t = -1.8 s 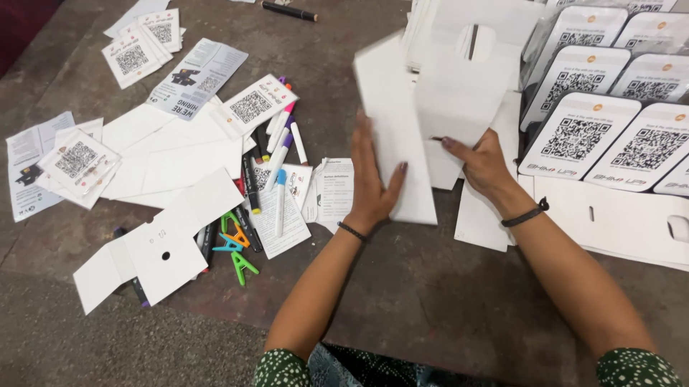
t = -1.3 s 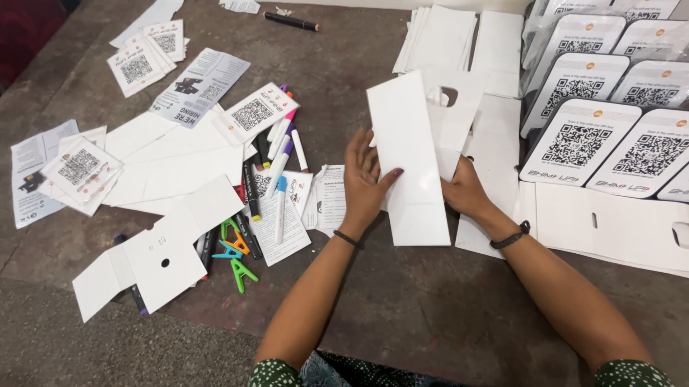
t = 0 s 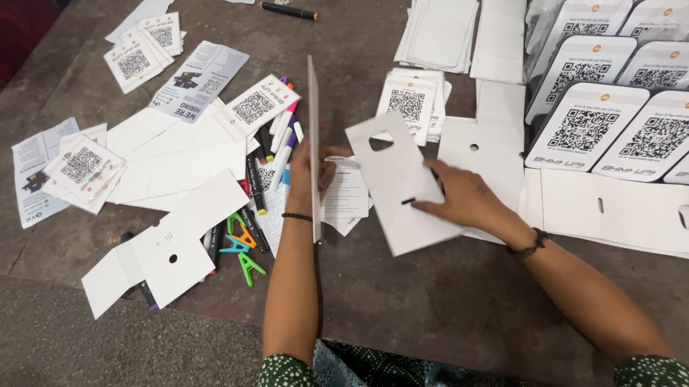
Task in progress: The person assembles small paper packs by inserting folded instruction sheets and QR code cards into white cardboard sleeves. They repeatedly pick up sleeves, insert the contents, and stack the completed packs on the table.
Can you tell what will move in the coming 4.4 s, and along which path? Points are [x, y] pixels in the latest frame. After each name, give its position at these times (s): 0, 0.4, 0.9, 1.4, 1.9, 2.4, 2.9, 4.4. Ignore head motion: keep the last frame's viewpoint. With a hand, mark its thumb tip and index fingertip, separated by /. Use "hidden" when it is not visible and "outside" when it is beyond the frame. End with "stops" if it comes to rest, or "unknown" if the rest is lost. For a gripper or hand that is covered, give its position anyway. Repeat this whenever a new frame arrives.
plain white cardboard sleeve: [314, 148] [346, 160] [269, 158] [323, 202] [267, 165] [288, 164] [293, 166] [467, 43]
white cardboard piece with window and slot: [401, 183] [393, 205] [395, 226] [402, 202] [338, 124] [339, 94] [343, 89] [354, 87]
left hand: [309, 138]/[326, 125] [318, 133]/[325, 134] [259, 146]/[318, 137] [309, 163]/[316, 171] [270, 144]/[291, 115] [280, 141]/[297, 122] [287, 142]/[302, 125] [448, 80]/[435, 63]
right hand: [415, 205]/[425, 160] [397, 246]/[382, 192] [420, 305]/[392, 242] [466, 238]/[434, 231] [379, 164]/[356, 147] [339, 151]/[331, 133] [339, 143]/[332, 123] [479, 77]/[484, 68]

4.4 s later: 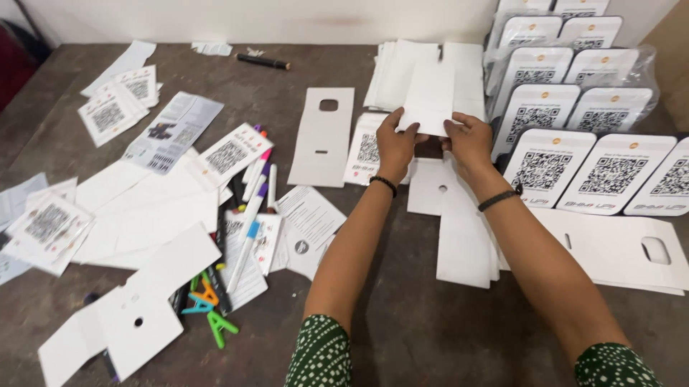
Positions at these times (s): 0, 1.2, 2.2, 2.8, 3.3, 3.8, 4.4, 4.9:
plain white cardboard sleeve: [430, 95] [460, 64] [462, 91] stops
folded printed instruction sheets: [306, 230] [306, 230] [313, 225] [315, 225] [328, 201] [308, 206] [301, 208] [335, 207]
folded Jio logo leaflets: hidden hidden hidden hidden [323, 246] [323, 246] [335, 229] [283, 235]
left hand: [417, 125]/[404, 109] [443, 101]/[445, 87] [296, 213]/[288, 197] [290, 213]/[298, 198] [288, 201]/[284, 191] [316, 207]/[304, 185] [299, 219]/[300, 196] [326, 205]/[325, 196]
right hand: [445, 122]/[450, 113] [445, 134]/[450, 101] [315, 235]/[328, 206] [316, 264]/[325, 223] [355, 204]/[354, 203] [349, 216]/[343, 208] [338, 219]/[338, 202] [344, 215]/[347, 196]

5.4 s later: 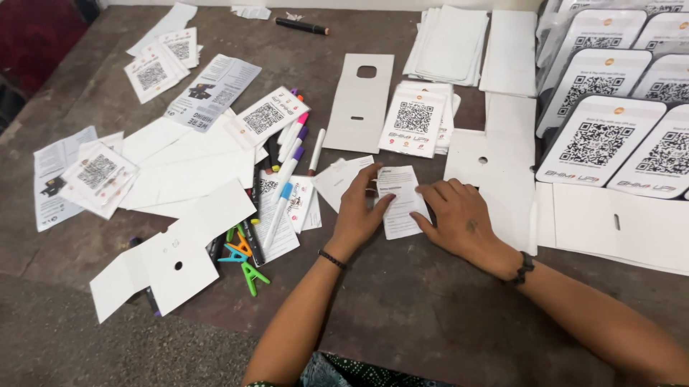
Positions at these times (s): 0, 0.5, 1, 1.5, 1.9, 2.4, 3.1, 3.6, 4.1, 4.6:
stack of QR code cards: [416, 118] [416, 118] [416, 118] [416, 118] [410, 113] [414, 109] [416, 112] [416, 115] [417, 114] [427, 104]
folded Jio logo leaflets: [338, 181] [325, 182] stops
left hand: [393, 196]/[379, 162] [383, 196]/[376, 177] [394, 206]/[386, 180] [403, 207]/[390, 173] [398, 147]/[383, 129] [408, 141]/[387, 113] [411, 146]/[389, 114] [415, 153]/[389, 114] [420, 127]/[394, 117] [429, 105]/[424, 108]
right hand: [415, 214]/[420, 189] [413, 244]/[412, 205] [414, 229]/[415, 203] [418, 177]/[420, 148] [421, 152]/[422, 139] [417, 147]/[435, 119] [435, 131]/[442, 112] [453, 111]/[445, 92] [445, 114]/[444, 104] [446, 110]/[448, 99]

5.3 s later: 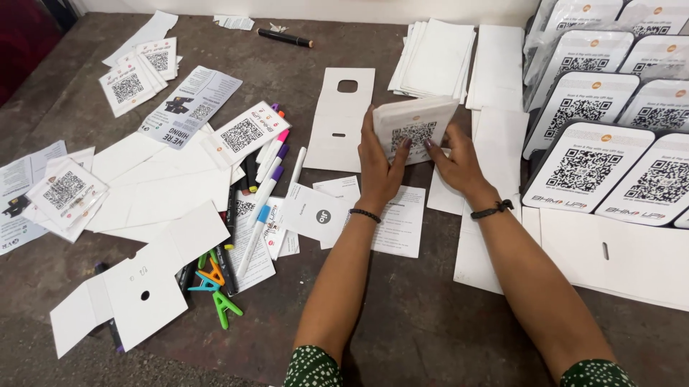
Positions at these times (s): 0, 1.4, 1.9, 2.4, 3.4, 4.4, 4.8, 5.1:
folded Jio logo leaflets: [314, 213] [314, 213] [314, 213] [314, 213] [314, 213] [343, 216] stops
left hand: [408, 138]/[371, 108] [395, 144]/[379, 129] [396, 162]/[384, 141] [391, 174]/[388, 143] [370, 154]/[342, 134] [330, 192]/[318, 178] [326, 216]/[306, 191] [340, 212]/[310, 181]
right hand: [427, 142]/[430, 128] [419, 147]/[431, 139] [428, 142]/[437, 133] [427, 145]/[436, 135] [427, 145]/[437, 135] [363, 229]/[367, 184] [345, 233]/[349, 199] [351, 228]/[350, 199]

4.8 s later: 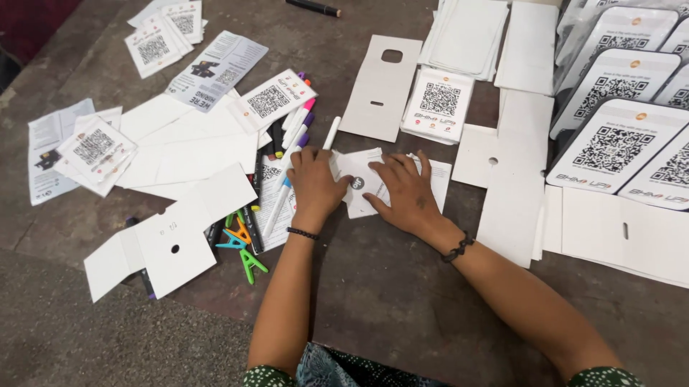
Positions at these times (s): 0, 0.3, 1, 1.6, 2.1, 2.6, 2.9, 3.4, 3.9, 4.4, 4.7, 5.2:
folded Jio logo leaflets: [358, 183] [361, 181] [371, 191] [391, 156] [376, 171] [377, 174] [362, 161] [363, 172] [398, 159] [395, 162] stops
left hand: [349, 181]/[331, 155] [363, 178]/[335, 146] [363, 178]/[347, 154] [333, 147]/[336, 138] [358, 164]/[352, 150] [344, 162]/[345, 152] [337, 155]/[332, 140] [326, 148]/[331, 136] [348, 149]/[344, 140] [371, 184]/[340, 160] [369, 186]/[349, 171] [353, 167]/[349, 162]
right hand: [367, 197]/[374, 164] [374, 193]/[375, 164] [381, 182]/[382, 154] [422, 151]/[438, 129] [383, 174]/[395, 143] [412, 162]/[411, 129] [407, 161]/[399, 134] [393, 164]/[396, 139] [410, 154]/[415, 135] [408, 155]/[412, 136] stops

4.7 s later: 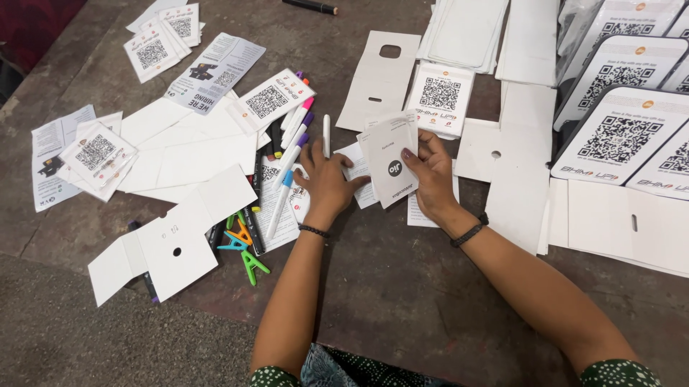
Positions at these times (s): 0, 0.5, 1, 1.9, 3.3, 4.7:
folded printed instruction sheets: [419, 213] [419, 213] [419, 213] [419, 213] [415, 175] [432, 166]
folded Jio logo leaflets: [391, 160] [390, 162] [390, 160] [372, 165] [358, 159] [388, 171]
left hand: [367, 185]/[347, 170] [350, 166]/[346, 161] [372, 163]/[375, 144] [375, 165]/[366, 148] [348, 147]/[345, 139] [391, 164]/[385, 150]
right hand: [403, 153]/[407, 133] [402, 155]/[406, 135] [402, 153]/[407, 141] [383, 176]/[388, 151] [403, 209]/[412, 177] [419, 187]/[447, 144]

